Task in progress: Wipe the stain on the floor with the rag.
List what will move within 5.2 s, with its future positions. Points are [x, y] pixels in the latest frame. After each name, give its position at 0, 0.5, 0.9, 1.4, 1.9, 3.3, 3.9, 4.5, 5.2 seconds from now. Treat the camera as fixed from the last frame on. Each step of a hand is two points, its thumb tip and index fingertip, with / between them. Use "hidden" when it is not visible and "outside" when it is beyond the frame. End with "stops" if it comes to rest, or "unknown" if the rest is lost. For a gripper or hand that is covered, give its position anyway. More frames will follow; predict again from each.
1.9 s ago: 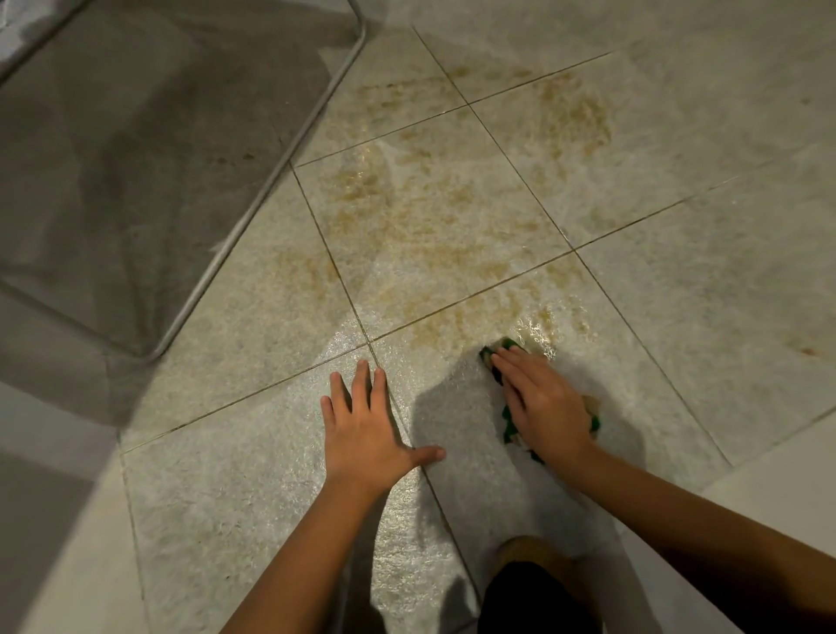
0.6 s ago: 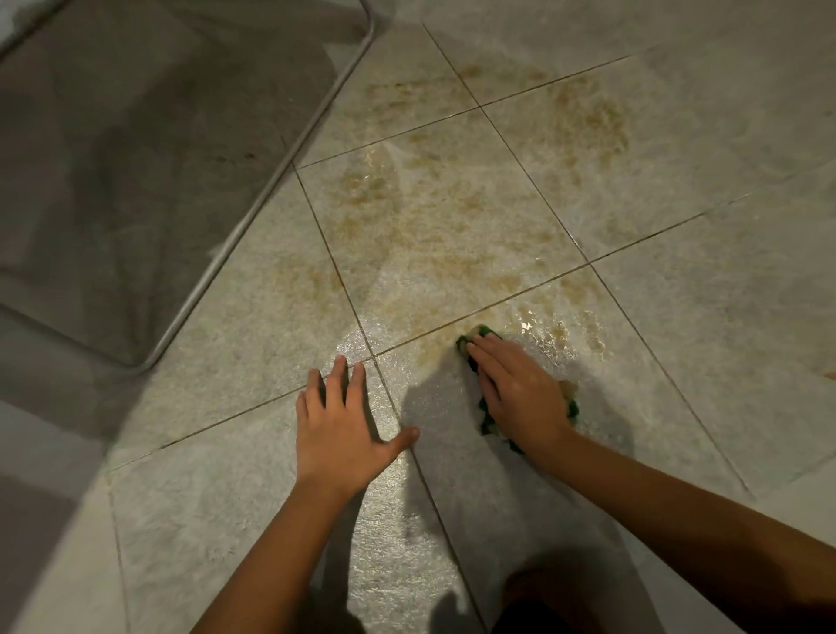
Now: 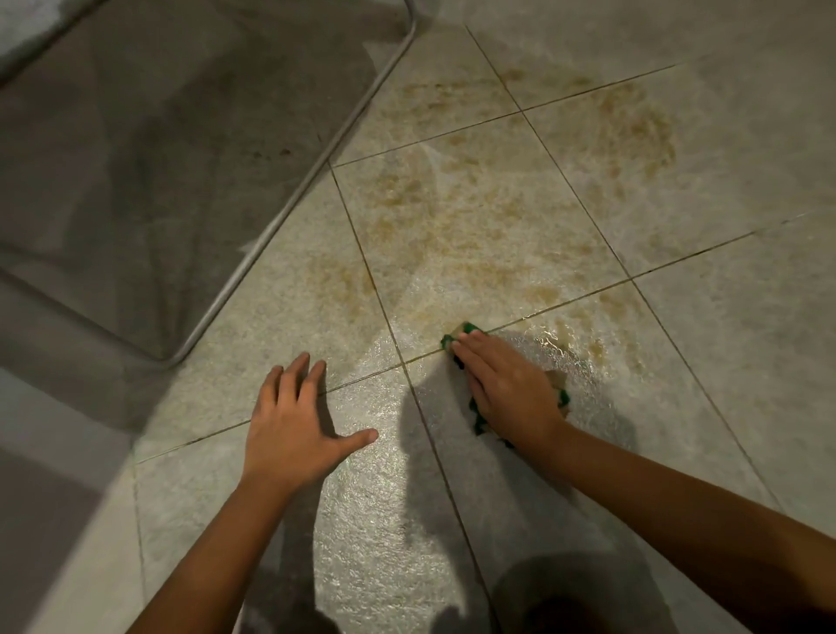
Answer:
green and beige rag: [503, 383] [463, 391] [474, 378] [426, 342] [393, 368] [358, 315] [346, 300] [338, 285] [354, 270]
left hand: [381, 435]/[318, 355] [377, 431]/[317, 355] [376, 432]/[317, 351] [331, 423]/[274, 357] [330, 422]/[259, 349] [332, 420]/[253, 344] [331, 415]/[255, 343] [316, 367]/[253, 301] [316, 368]/[254, 302]
right hand: [468, 363]/[459, 340] [425, 391]/[407, 368] [435, 375]/[421, 353] [392, 337]/[387, 309] [381, 376]/[371, 354] [345, 320]/[320, 295] [339, 323]/[312, 285] [328, 309]/[300, 268] [343, 291]/[319, 253]

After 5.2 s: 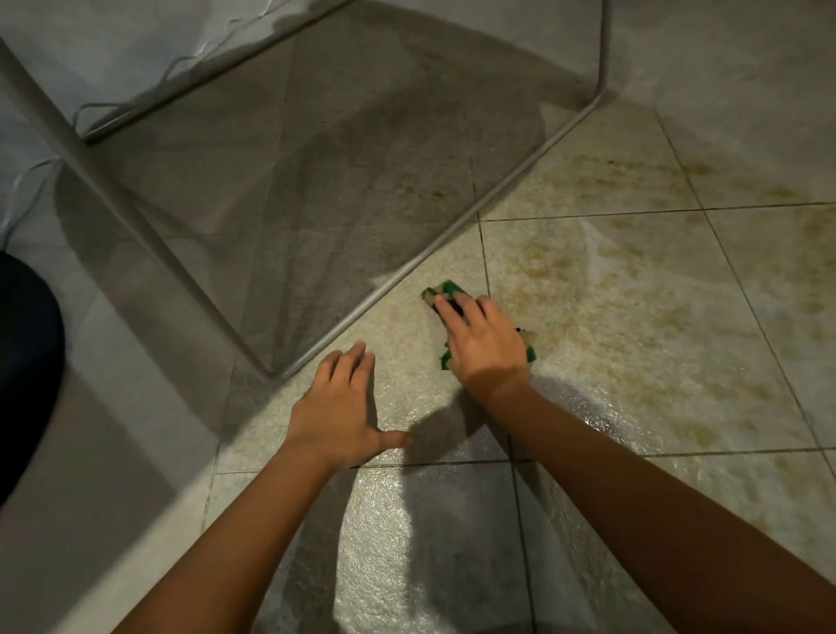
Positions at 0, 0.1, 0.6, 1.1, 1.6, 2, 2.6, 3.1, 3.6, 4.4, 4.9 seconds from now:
green and beige rag: [475, 332] [498, 344] [509, 366] [499, 404] [542, 448] [602, 443] [635, 474] [604, 465] [604, 506] [641, 491] [639, 548]
left hand: [417, 432]/[372, 339] [418, 431]/[373, 338] [419, 436]/[373, 340] [418, 436]/[372, 340] [501, 490]/[442, 375] [504, 494]/[443, 374] [507, 499]/[445, 376] [507, 501]/[445, 376] [507, 490]/[448, 376] [592, 547]/[532, 402] [593, 546]/[533, 403]
right hand: [457, 349]/[446, 305] [476, 346]/[470, 308] [492, 367]/[480, 330] [482, 409]/[461, 366] [518, 446]/[502, 406] [582, 431]/[570, 397] [612, 460]/[602, 423] [579, 471]/[569, 419] [571, 499]/[562, 454] [605, 497]/[610, 442] [603, 539]/[590, 490]

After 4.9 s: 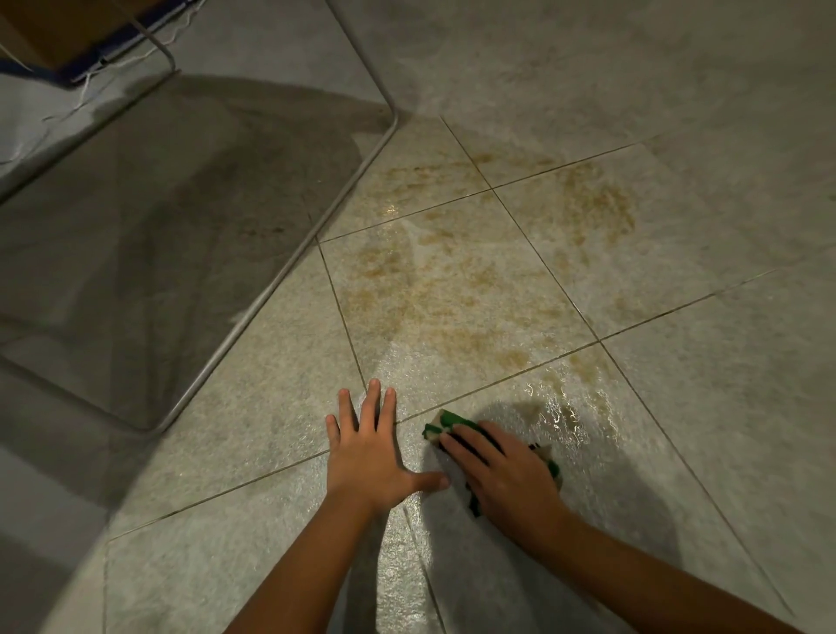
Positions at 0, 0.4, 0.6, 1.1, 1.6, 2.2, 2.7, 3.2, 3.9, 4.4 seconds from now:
green and beige rag: [491, 461] [554, 460] [508, 462] [553, 472] [600, 464] [602, 473] [549, 435] [530, 401] [470, 389] [447, 391]
left hand: [451, 472]/[386, 377] [452, 474]/[386, 378] [452, 475]/[386, 379] [459, 477]/[387, 377] [457, 480]/[389, 378] [456, 478]/[388, 378] [456, 475]/[388, 379] [454, 475]/[386, 378] [368, 434]/[297, 363] [364, 433]/[298, 363]
right hand: [467, 466]/[445, 430] [529, 457]/[521, 421] [484, 464]/[469, 425] [529, 471]/[519, 431] [576, 458]/[571, 423] [575, 464]/[569, 435] [524, 427]/[518, 396] [504, 398]/[502, 367] [445, 396]/[438, 361] [422, 386]/[412, 368]

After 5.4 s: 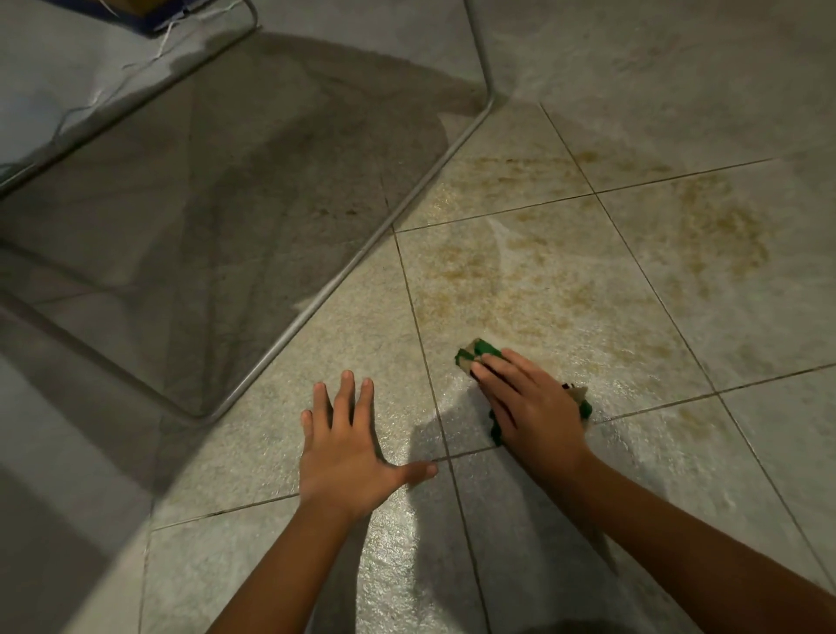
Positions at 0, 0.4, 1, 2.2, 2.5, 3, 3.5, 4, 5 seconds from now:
green and beige rag: [520, 392] [487, 362] [436, 355] [451, 347] [423, 319] [453, 327] [468, 348] [454, 342] [456, 319]
left hand: [440, 459]/[362, 365] [434, 456]/[363, 367] [407, 409]/[344, 334] [401, 414]/[347, 335] [404, 414]/[347, 338] [402, 415]/[346, 341] [405, 408]/[349, 338] [406, 411]/[350, 338] [406, 406]/[348, 312]
right hand: [492, 388]/[479, 362] [465, 357]/[449, 337] [420, 356]/[397, 335] [429, 344]/[415, 320] [408, 326]/[390, 300] [434, 337]/[435, 315] [456, 380]/[436, 332] [427, 343]/[418, 325] [434, 313]/[429, 291]

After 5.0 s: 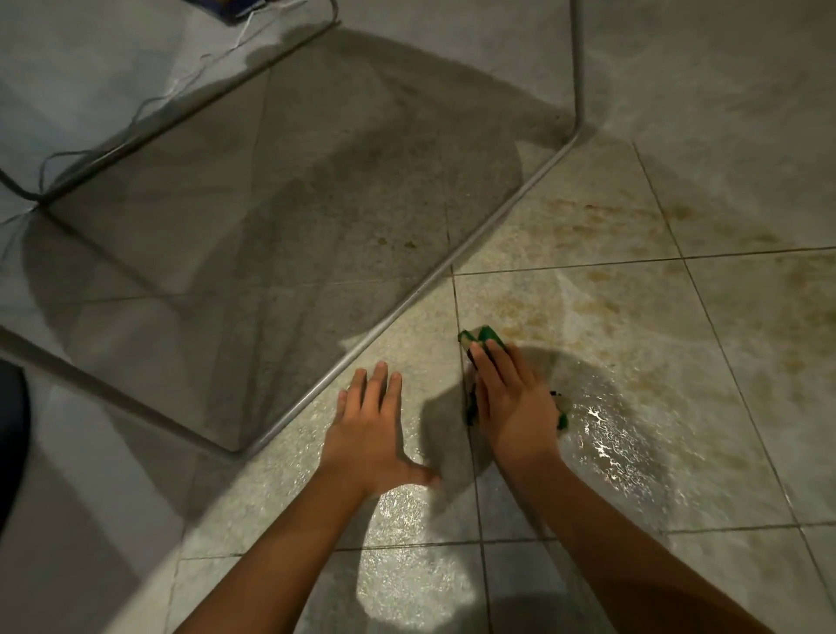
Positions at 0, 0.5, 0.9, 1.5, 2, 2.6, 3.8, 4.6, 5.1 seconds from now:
green and beige rag: [508, 384] [513, 392] [504, 423] [535, 455] [588, 497] [608, 510] [670, 564] [744, 611] [723, 614]
left hand: [444, 475]/[395, 360] [446, 476]/[395, 361] [445, 478]/[395, 362] [445, 473]/[397, 364] [535, 513]/[484, 388] [546, 522]/[485, 389] [539, 521]/[482, 389] [626, 544]/[564, 413] [629, 545]/[563, 414]
right hand: [486, 376]/[482, 347] [492, 386]/[482, 353] [485, 422]/[470, 385] [513, 447]/[499, 411] [559, 489]/[555, 445] [571, 496]/[578, 450] [635, 529]/[634, 499] [715, 582]/[703, 539] [679, 582]/[679, 540]

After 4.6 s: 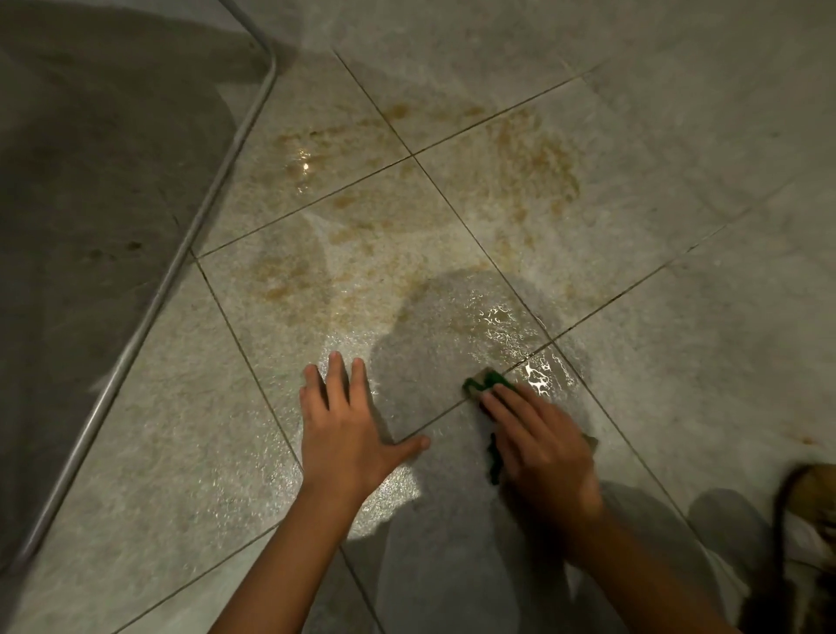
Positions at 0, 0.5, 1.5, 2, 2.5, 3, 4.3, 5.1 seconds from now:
green and beige rag: [524, 429] [515, 439] [540, 396] [553, 386] [485, 411] [448, 386] [367, 359] [326, 361]
left hand: [432, 429]/[349, 346] [435, 428]/[350, 347] [390, 422]/[290, 355] [385, 421]/[284, 358] [385, 421]/[283, 358] [366, 411]/[281, 357] [299, 426]/[211, 365] [285, 420]/[212, 365]
right hand: [498, 420]/[490, 390] [479, 434]/[477, 400] [535, 372]/[549, 349] [551, 362]/[560, 338] [472, 388]/[478, 362] [438, 366]/[446, 337] [356, 337]/[357, 311] [309, 346]/[295, 323]

